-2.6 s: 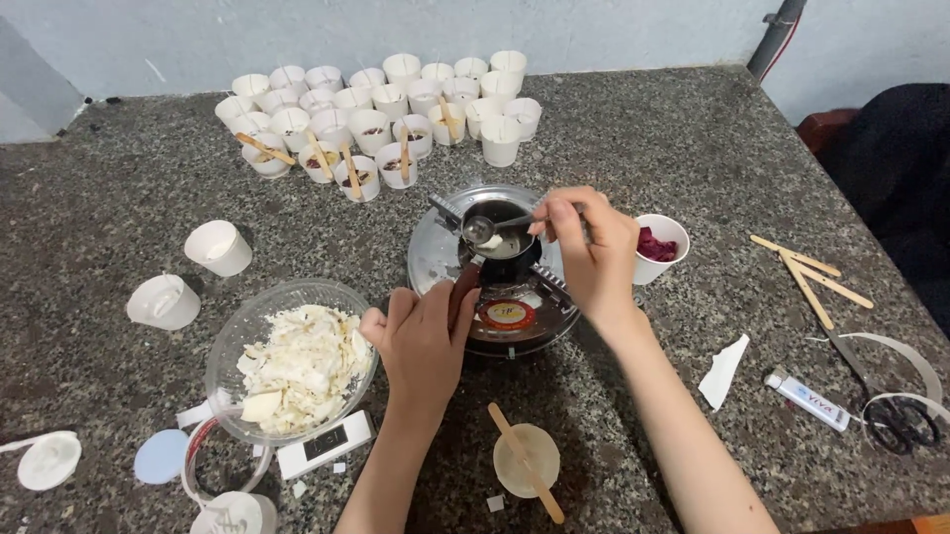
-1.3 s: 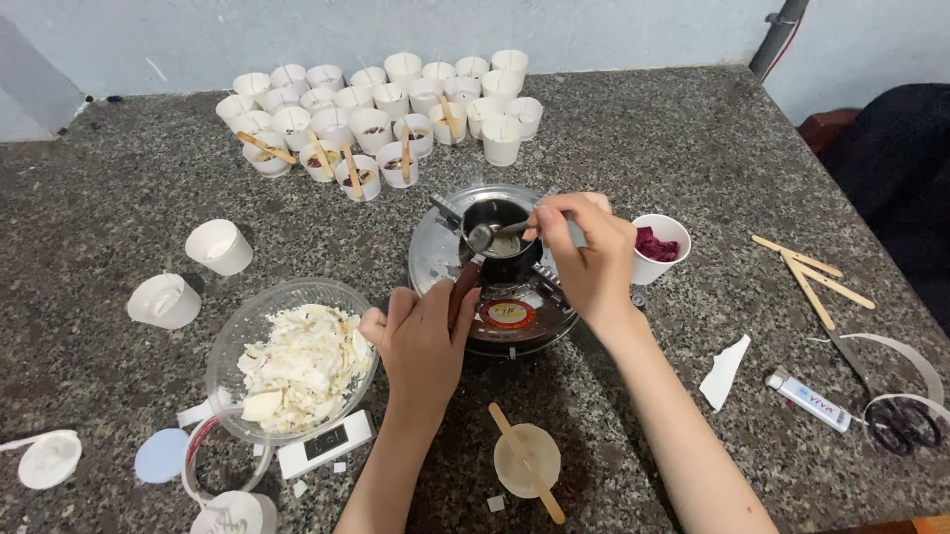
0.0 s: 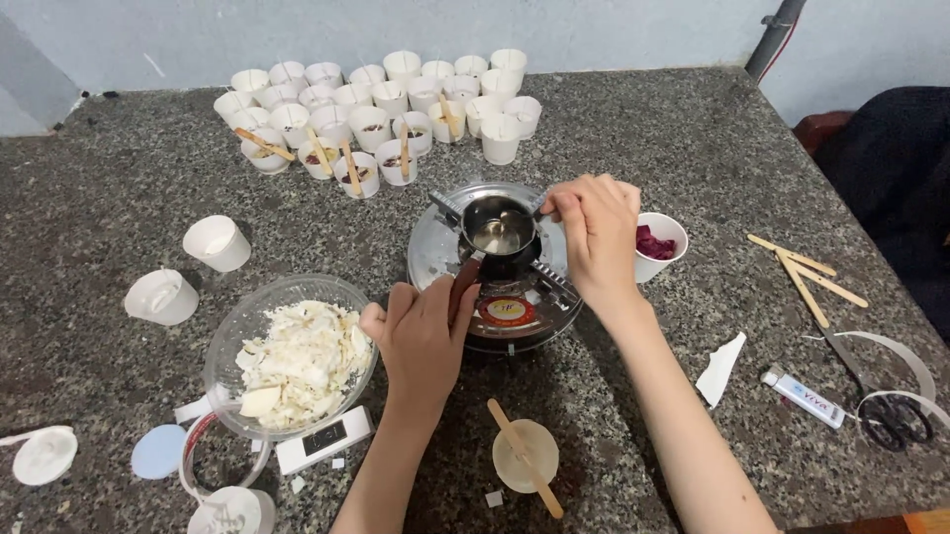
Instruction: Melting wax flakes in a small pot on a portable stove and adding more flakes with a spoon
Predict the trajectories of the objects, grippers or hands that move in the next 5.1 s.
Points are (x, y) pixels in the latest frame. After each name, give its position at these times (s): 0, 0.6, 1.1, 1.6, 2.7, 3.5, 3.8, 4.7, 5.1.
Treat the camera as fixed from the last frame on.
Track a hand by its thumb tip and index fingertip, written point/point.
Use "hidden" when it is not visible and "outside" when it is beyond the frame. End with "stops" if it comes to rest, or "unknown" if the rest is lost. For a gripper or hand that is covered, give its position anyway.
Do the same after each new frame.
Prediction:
metal spoon: (530, 217) (531, 216) (524, 219) (522, 229) (523, 233) (534, 229) (529, 218) (516, 231) (529, 221)
right hand: (562, 187)/(547, 213) (567, 183)/(547, 210) (541, 198)/(533, 219) (541, 205)/(534, 226) (546, 199)/(537, 228) (558, 190)/(548, 224) (546, 196)/(541, 219) (544, 202)/(530, 226) (549, 194)/(540, 215)

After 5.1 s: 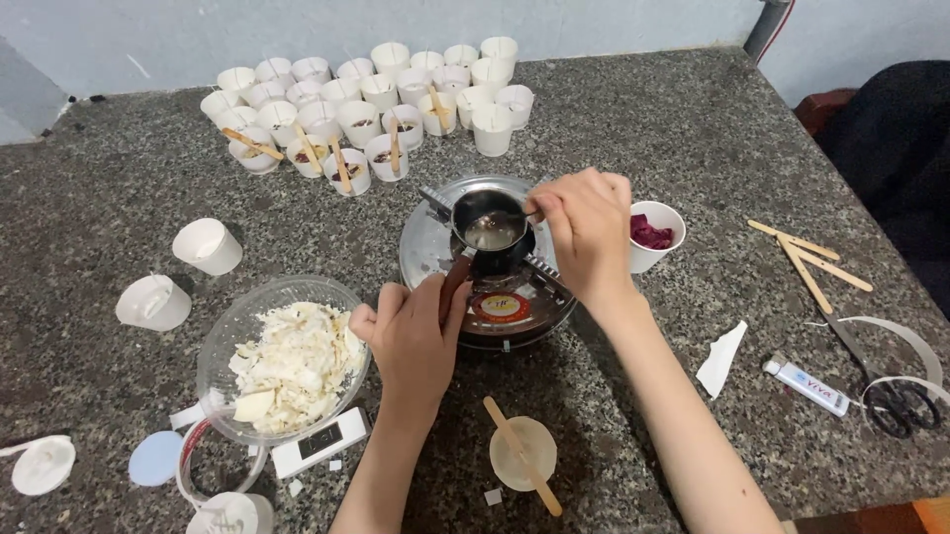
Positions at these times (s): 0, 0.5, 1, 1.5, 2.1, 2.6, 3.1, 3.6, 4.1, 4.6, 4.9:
right hand: (537, 188)/(529, 209) (542, 185)/(530, 217) (539, 191)/(522, 219) (547, 178)/(533, 203) (547, 178)/(533, 199) (551, 175)/(538, 194) (550, 176)/(536, 197) (554, 173)/(540, 196) (542, 175)/(527, 201) (557, 170)/(536, 201) (557, 171)/(536, 202)

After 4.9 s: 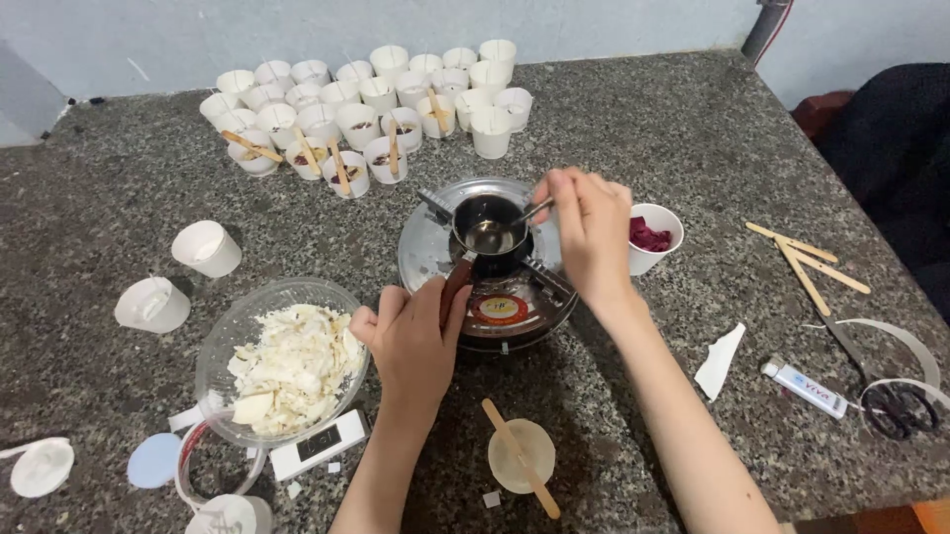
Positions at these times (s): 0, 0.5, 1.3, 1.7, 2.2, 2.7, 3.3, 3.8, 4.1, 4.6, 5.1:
metal spoon: (528, 214) (517, 215) (540, 206) (534, 209) (526, 209) (525, 205) (524, 198) (494, 194) (481, 202) (501, 199) (491, 203)
right hand: (555, 174)/(534, 205) (567, 166)/(543, 200) (581, 161)/(556, 189) (569, 167)/(547, 193) (561, 169)/(546, 196) (564, 165)/(546, 191) (553, 178)/(549, 201) (578, 160)/(559, 193) (561, 169)/(539, 200) (563, 170)/(544, 195) (571, 171)/(546, 192)

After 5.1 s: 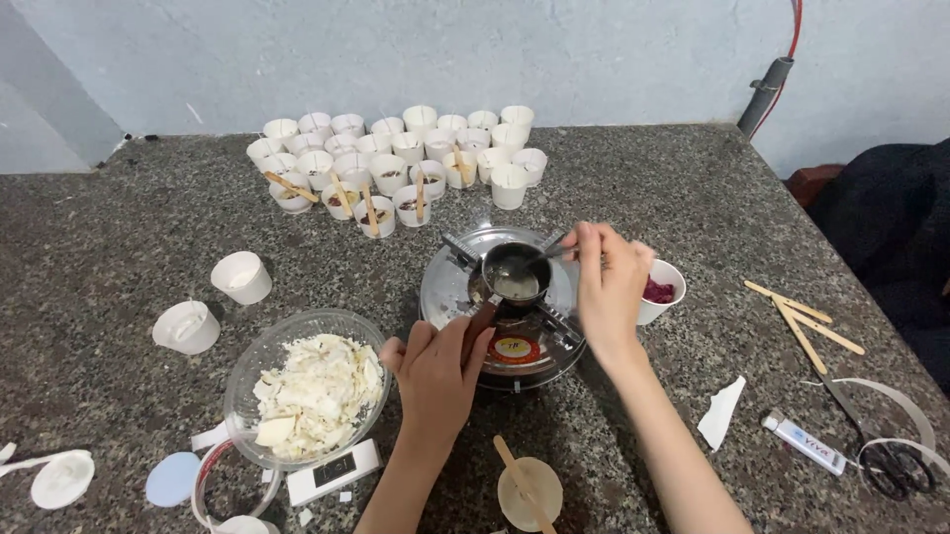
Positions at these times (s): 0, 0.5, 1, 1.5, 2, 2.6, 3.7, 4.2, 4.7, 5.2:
metal spoon: (542, 257) (544, 254) (527, 265) (504, 293) (504, 293) (504, 293) (504, 293) (504, 293) (522, 296) (523, 281)
small dark glass bottle: hidden hidden hidden (630, 342) (662, 340) (523, 254) (654, 329) (637, 366) stops
right hand: (585, 227)/(561, 244) (582, 227)/(562, 243) (549, 235)/(546, 233) (688, 303)/(684, 295) (644, 347)/(651, 354) (499, 264)/(523, 244) (625, 343)/(658, 326) (626, 352)/(653, 316) (581, 241)/(560, 265) (576, 227)/(556, 253)

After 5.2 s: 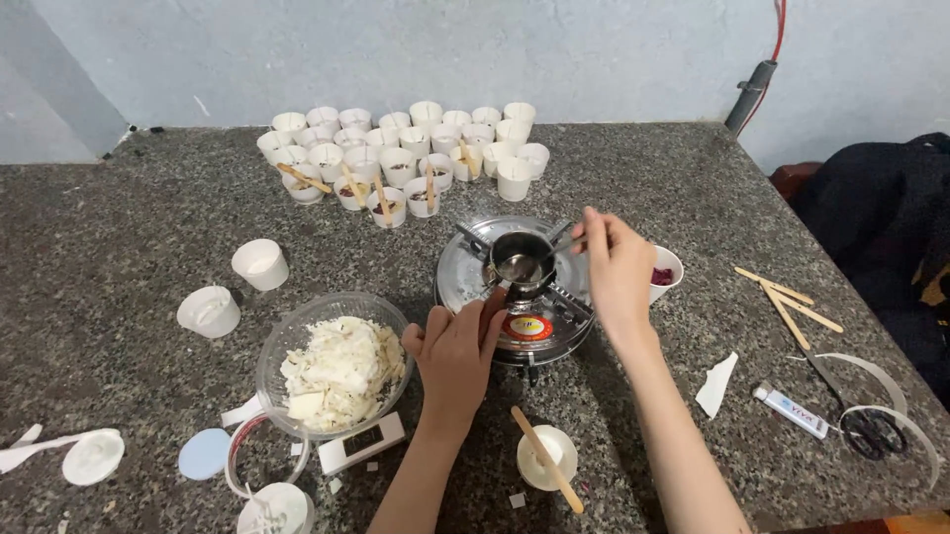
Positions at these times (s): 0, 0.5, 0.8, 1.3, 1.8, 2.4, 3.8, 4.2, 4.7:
small metal pot with wooden handle: (520, 266) (517, 265) (511, 260) (548, 276) (593, 338) (625, 414) (585, 424) (569, 432) (577, 426)
metal spoon: (552, 254) (552, 252) (547, 258) (583, 270) (583, 270) (677, 385) (561, 427) (529, 421) (541, 433)
left hand: (506, 316)/(483, 316) (500, 314)/(478, 317) (496, 309)/(473, 314) (524, 325)/(509, 325) (645, 465)/(619, 424) (691, 384)/(660, 330) (550, 425)/(549, 418) (541, 435)/(525, 432) (530, 444)/(518, 444)
right hand: (590, 211)/(570, 236) (591, 214)/(573, 237) (600, 248)/(590, 239) (563, 361)/(516, 351) (616, 405)/(610, 433) (676, 493)/(654, 510) (622, 517)/(632, 507) (610, 515)/(619, 501) (626, 517)/(632, 498)

